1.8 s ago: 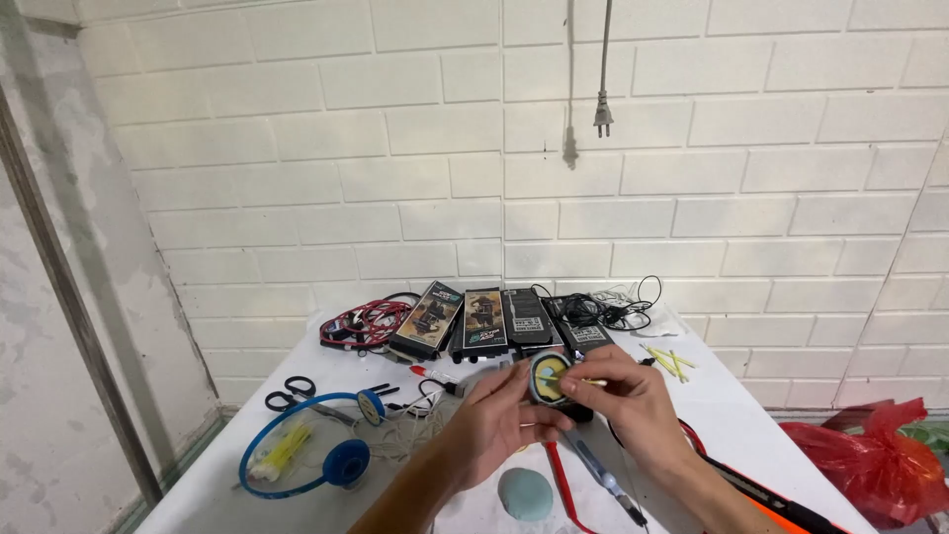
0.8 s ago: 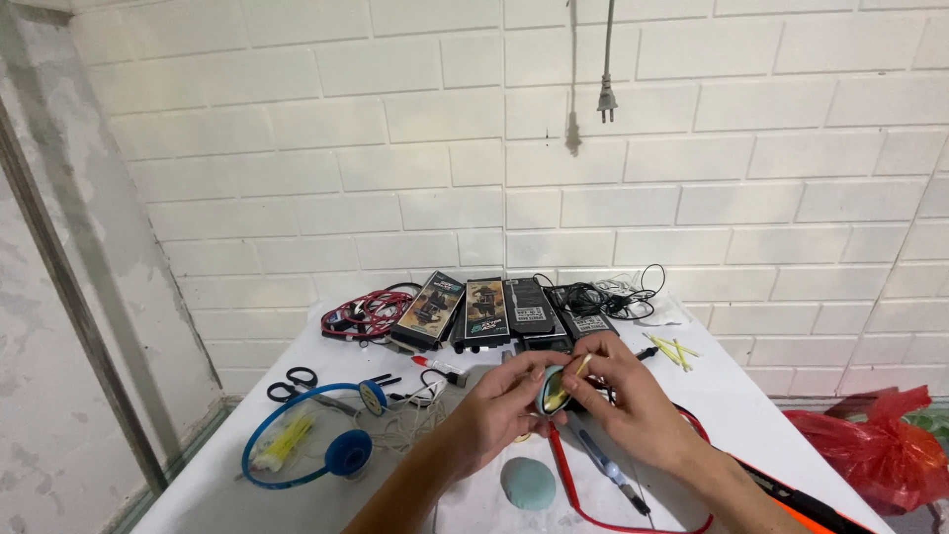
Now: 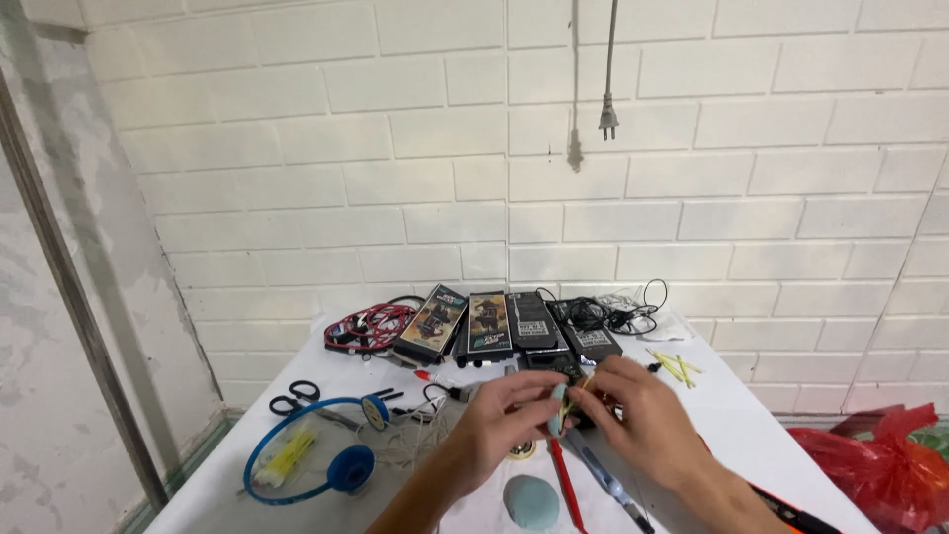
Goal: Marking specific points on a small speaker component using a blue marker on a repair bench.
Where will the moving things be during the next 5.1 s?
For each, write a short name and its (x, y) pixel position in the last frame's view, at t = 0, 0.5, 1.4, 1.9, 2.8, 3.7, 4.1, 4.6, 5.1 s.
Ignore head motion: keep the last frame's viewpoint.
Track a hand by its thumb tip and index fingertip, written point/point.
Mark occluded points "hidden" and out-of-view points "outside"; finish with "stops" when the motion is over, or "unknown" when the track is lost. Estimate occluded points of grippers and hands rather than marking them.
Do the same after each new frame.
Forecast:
light blue ear pad with yellow foam inside: (560, 408) (549, 398) (527, 395) (523, 375) (546, 388) (534, 382) (529, 383) (532, 383) (538, 379)
yellow cotton swab: (578, 392) (569, 391) (569, 380) (569, 373) (582, 378) (554, 397) hidden hidden hidden
left hand: (557, 403)/(567, 381) (556, 407)/(562, 377) (533, 410)/(543, 365) (518, 380)/(534, 344) (555, 404)/(561, 382) (526, 402)/(549, 375) (533, 385)/(550, 383) (532, 388)/(553, 382) (517, 355)/(550, 370)
right hand: (574, 393)/(580, 406) (571, 398)/(562, 395) (569, 401)/(561, 401) (585, 382)/(569, 369) (578, 385)/(572, 374) (565, 405)/(552, 391) (566, 406)/(550, 393) (563, 405)/(552, 395) (570, 397)/(557, 389)

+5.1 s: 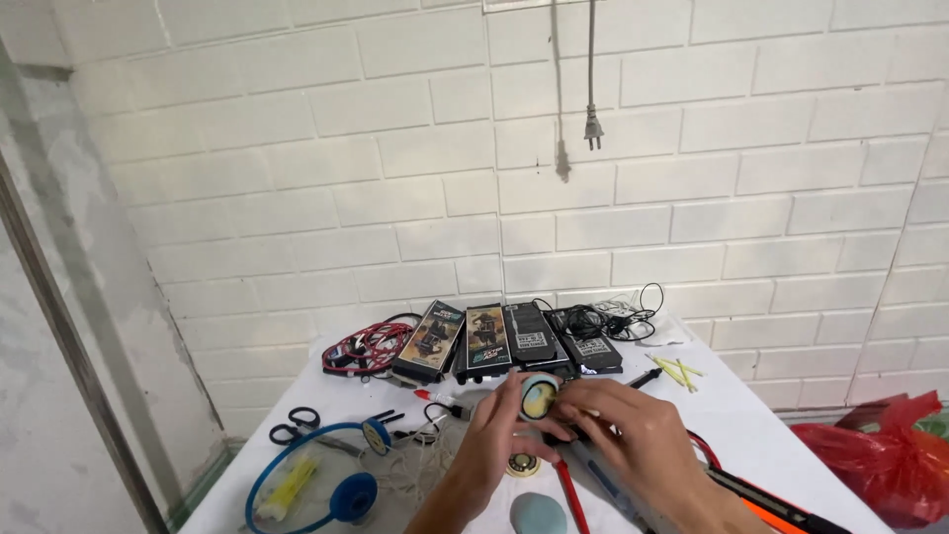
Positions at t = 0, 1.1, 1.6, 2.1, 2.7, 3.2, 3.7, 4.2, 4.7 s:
light blue ear pad with yellow foam inside: (538, 396) (550, 397) (549, 395) (558, 404) (561, 417) (556, 408) (558, 411) (550, 397) (553, 400)
yellow cotton swab: hidden (582, 399) (591, 399) (594, 417) (586, 386) (588, 402) (583, 396) (587, 394) (592, 391)
left hand: (516, 374)/(550, 385) (548, 407)/(555, 369) (541, 402)/(549, 373) (528, 391)/(558, 371) (552, 415)/(562, 372) (558, 425)/(565, 380) (567, 442)/(563, 395) (541, 394)/(557, 367) (545, 400)/(555, 371)
right hand: (572, 414)/(558, 406) (577, 407)/(569, 402) (581, 405)/(572, 401) (574, 416)/(561, 401) (575, 389)/(578, 411) (584, 408)/(578, 397) (565, 395)/(584, 440) (585, 409)/(567, 393) (583, 399)/(578, 388)

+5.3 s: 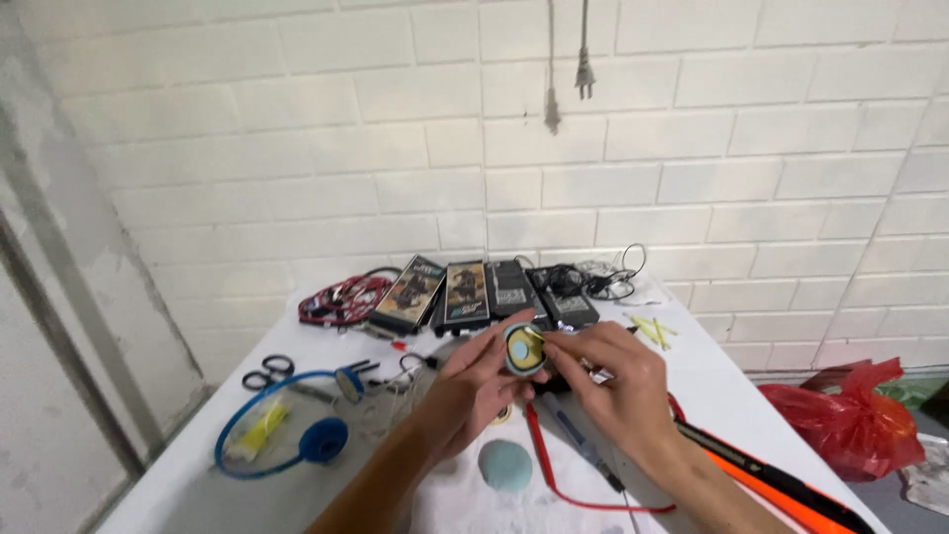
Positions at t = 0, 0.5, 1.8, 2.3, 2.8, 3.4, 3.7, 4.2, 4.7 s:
light blue ear pad with yellow foam inside: (523, 349) (529, 354) (520, 350) (529, 348) (522, 347) (507, 360) (504, 360) (504, 372) (504, 372)
yellow cotton swab: (543, 340) (533, 352) (534, 347) (544, 360) (558, 351) (533, 363) (527, 353) (513, 376) (515, 379)
left hand: (505, 337)/(529, 315) (514, 339)/(541, 321) (506, 344)/(529, 320) (519, 356)/(527, 312) (510, 344)/(529, 314) (493, 338)/(524, 354) (496, 333)/(541, 343) (485, 326)/(498, 395) (483, 330)/(511, 387)
right hand: (549, 350)/(545, 338) (539, 362)/(532, 351) (549, 351)/(543, 349) (546, 362)/(548, 365) (552, 354)/(550, 355) (539, 362)/(540, 370) (541, 354)/(543, 363) (517, 379)/(523, 382) (513, 394)/(522, 402)

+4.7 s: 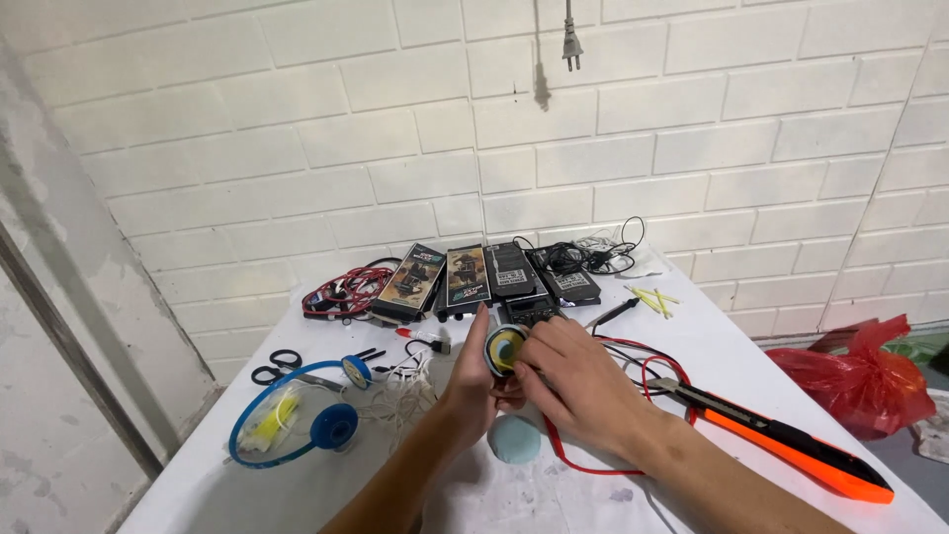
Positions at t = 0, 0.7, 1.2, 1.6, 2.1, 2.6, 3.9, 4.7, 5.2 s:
light blue ear pad with yellow foam inside: (507, 349) (509, 362) (517, 336) (523, 333) (524, 330) (528, 334) (511, 319) (519, 329) (514, 330)
yellow cotton swab: (518, 353) (521, 356) (546, 332) (551, 329) (552, 321) hidden (547, 320) (546, 330) (521, 334)
left hand: (485, 309)/(515, 363) (495, 307)/(528, 370) (502, 308)/(532, 312) (530, 346)/(533, 303) (523, 330)/(530, 307) (534, 355)/(537, 308) (500, 318)/(516, 303) (518, 334)/(522, 301) (502, 314)/(531, 301)
right hand: (516, 368)/(527, 376) (530, 361)/(525, 359) (560, 331)/(556, 332) (557, 331)/(548, 326) (563, 316)/(556, 319) (552, 337)/(538, 331) (546, 332)/(531, 317) (545, 336)/(536, 319) (538, 342)/(534, 341)

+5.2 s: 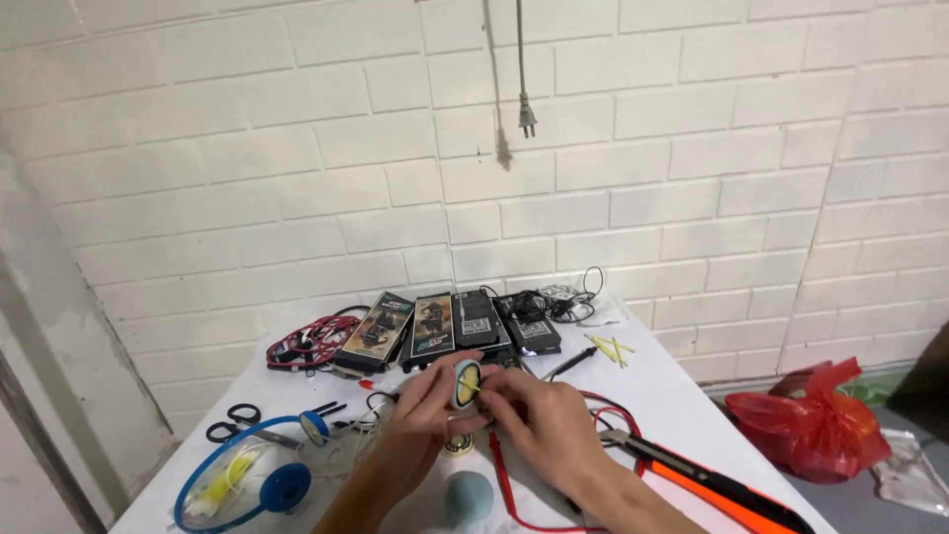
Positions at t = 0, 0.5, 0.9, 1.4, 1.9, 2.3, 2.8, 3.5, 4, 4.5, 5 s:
light blue ear pad with yellow foam inside: (466, 384) (458, 406) (466, 394) (464, 376) (463, 381) (468, 383) (480, 383) (476, 382) (476, 385) (486, 398) (499, 421)
yellow cotton swab: (473, 389) (467, 411) (479, 398) (482, 377) (479, 382) (485, 389) (489, 388) (487, 386) (485, 389) (502, 385) (503, 401)
left hand: (453, 369)/(483, 355) (430, 357)/(486, 394) (461, 391)/(487, 367) (449, 372)/(475, 350) (446, 370)/(478, 355) (448, 373)/(472, 364) (476, 394)/(476, 360) (464, 388)/(466, 359) (466, 392)/(475, 360) (480, 408)/(483, 376) (490, 423)/(497, 390)
right hand: (488, 396)/(485, 395) (473, 420)/(470, 424) (488, 402)/(492, 399) (498, 391)/(499, 379) (493, 393)/(497, 385) (493, 392)/(501, 378) (498, 388)/(520, 396) (503, 406)/(508, 406) (500, 397)/(502, 395) (507, 395)/(505, 376) (505, 391)/(503, 398)

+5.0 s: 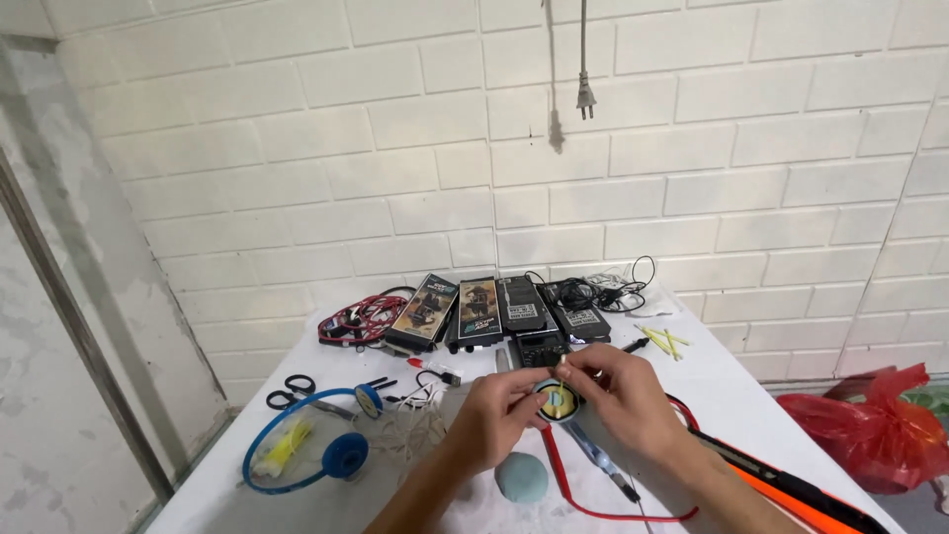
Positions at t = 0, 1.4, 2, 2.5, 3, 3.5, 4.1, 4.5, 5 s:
light blue ear pad with yellow foam inside: (555, 399) (554, 391) (557, 383) (560, 380) (559, 389) (558, 350) (564, 380) (571, 389) (558, 373)
yellow cotton swab: (559, 380) (566, 375) (560, 365) (572, 367) (565, 376) (575, 346) (572, 362) (576, 365) (567, 356)
left hand: (546, 400)/(552, 369) (543, 390)/(558, 373) (548, 382)/(554, 357) (555, 390)/(557, 358) (545, 386)/(546, 344) (550, 379)/(539, 329) (554, 393)/(555, 348) (558, 388)/(563, 356) (551, 380)/(554, 338)
right hand: (561, 370)/(558, 377) (572, 361)/(571, 375) (559, 357)/(559, 356) (575, 354)/(573, 356) (567, 364)/(568, 370) (584, 331)/(580, 334) (579, 343)/(589, 361) (579, 350)/(593, 370) (578, 342)/(573, 350)

